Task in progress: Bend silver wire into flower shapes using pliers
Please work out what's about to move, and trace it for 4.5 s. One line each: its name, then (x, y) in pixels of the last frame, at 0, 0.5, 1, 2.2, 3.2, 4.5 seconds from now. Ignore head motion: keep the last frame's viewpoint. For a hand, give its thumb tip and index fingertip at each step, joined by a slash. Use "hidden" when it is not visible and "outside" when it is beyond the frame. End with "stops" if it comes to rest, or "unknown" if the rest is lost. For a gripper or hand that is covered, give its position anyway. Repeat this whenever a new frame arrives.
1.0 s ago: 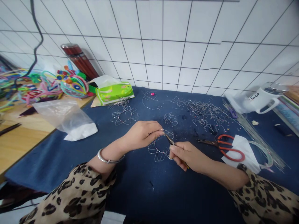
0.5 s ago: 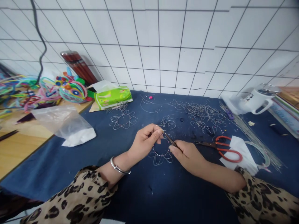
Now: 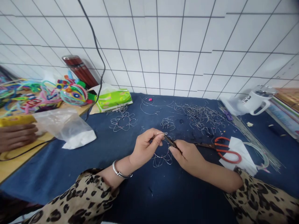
yellow-handled needle-nose pliers: (174, 144) (174, 144) (174, 144) (173, 147) (171, 146) (180, 133)
left hand: (162, 137)/(164, 138) (161, 140)/(165, 140) (160, 139)/(161, 142) (158, 139)/(157, 141) (161, 135)/(162, 135) (161, 135)/(164, 135)
right hand: (171, 148)/(176, 153) (172, 148)/(176, 153) (172, 149)/(176, 153) (171, 151)/(177, 158) (170, 151)/(172, 161) (174, 140)/(176, 144)

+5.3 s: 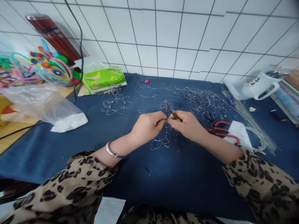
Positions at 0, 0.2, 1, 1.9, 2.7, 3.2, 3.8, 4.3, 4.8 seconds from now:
yellow-handled needle-nose pliers: (175, 116) (178, 112) (176, 107) (172, 116) (173, 114) (174, 113) (174, 113) (174, 114) (172, 115)
silver wire flower: (160, 134) (158, 132) (157, 129) (158, 131) (158, 130) (160, 132) stops
left hand: (164, 121)/(165, 122) (159, 116)/(160, 115) (157, 115)/(160, 115) (157, 118)/(158, 119) (154, 118)/(160, 119) (159, 124)/(166, 124) (159, 123)/(164, 124) (160, 123)/(163, 123) (160, 122)/(162, 125)
right hand: (169, 120)/(171, 123) (172, 117)/(173, 120) (171, 112)/(172, 115) (170, 119)/(173, 122) (169, 117)/(172, 120) (170, 116)/(172, 120) (171, 115)/(172, 119) (171, 116)/(172, 119) (171, 117)/(175, 120)

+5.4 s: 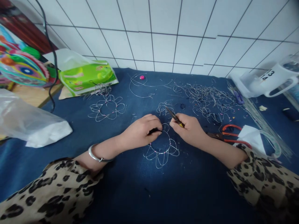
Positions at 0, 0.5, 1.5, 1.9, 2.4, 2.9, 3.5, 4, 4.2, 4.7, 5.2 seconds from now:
yellow-handled needle-nose pliers: (177, 119) (176, 120) (172, 144) (175, 145) (176, 150) (187, 147) (182, 146) (183, 144) (182, 144) (183, 145) (182, 147)
left hand: (160, 131)/(163, 131) (165, 127)/(169, 126) (162, 122)/(165, 124) (163, 128)/(166, 129) (161, 130)/(166, 133) (161, 128)/(165, 131) (165, 130)/(169, 132) (166, 129)/(171, 130) (167, 129)/(171, 129) (167, 129)/(171, 130) (167, 130)/(171, 132)
right hand: (172, 123)/(173, 126) (172, 124)/(173, 127) (172, 144)/(171, 163) (175, 140)/(173, 163) (176, 143)/(177, 169) (187, 142)/(188, 162) (181, 142)/(183, 163) (182, 139)/(183, 160) (182, 139)/(182, 159) (182, 139)/(182, 160) (182, 141)/(185, 162)

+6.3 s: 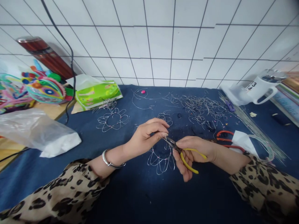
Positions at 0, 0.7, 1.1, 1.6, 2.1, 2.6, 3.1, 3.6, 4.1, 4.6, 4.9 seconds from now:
yellow-handled needle-nose pliers: (178, 149) (181, 146) (176, 151) (175, 155) (175, 154) (175, 156) (176, 159) (177, 170) (181, 142) stops
silver wire flower: (161, 151) (163, 147) (164, 146) (165, 147) (164, 146) (164, 148) (164, 151) (164, 149) (165, 150) (166, 152) (166, 152)
right hand: (177, 143)/(176, 161) (181, 141)/(179, 157) (175, 146)/(172, 162) (174, 147)/(171, 162) (176, 146)/(171, 161) (175, 148)/(171, 165) (175, 150)/(173, 167) (178, 176)/(185, 182) (182, 146)/(187, 146) stops

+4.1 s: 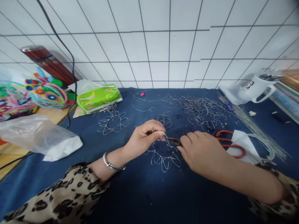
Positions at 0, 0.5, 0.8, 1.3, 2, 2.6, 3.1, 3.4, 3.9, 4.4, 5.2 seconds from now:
right hand: (180, 146)/(186, 146) (180, 146)/(185, 145) (179, 147)/(184, 146) (183, 147)/(184, 145) (178, 147)/(183, 145) (179, 147)/(182, 145) (181, 146)/(182, 144) stops

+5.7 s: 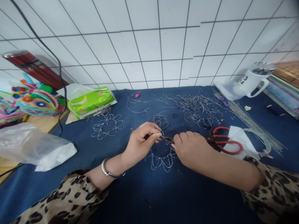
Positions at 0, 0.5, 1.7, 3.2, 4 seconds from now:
yellow-handled needle-nose pliers: (174, 141) (174, 141) (174, 141) (181, 129) (179, 130)
silver wire flower: (161, 150) (162, 150) (162, 150) (171, 149) (169, 152)
left hand: (160, 134)/(161, 139) (161, 134)/(161, 138) (161, 135)/(162, 138) (166, 144)/(166, 134) (165, 139)/(165, 141)
right hand: (176, 145)/(178, 142) (177, 145)/(179, 142) (176, 145)/(178, 143) (175, 135)/(175, 137) (173, 136)/(173, 136)

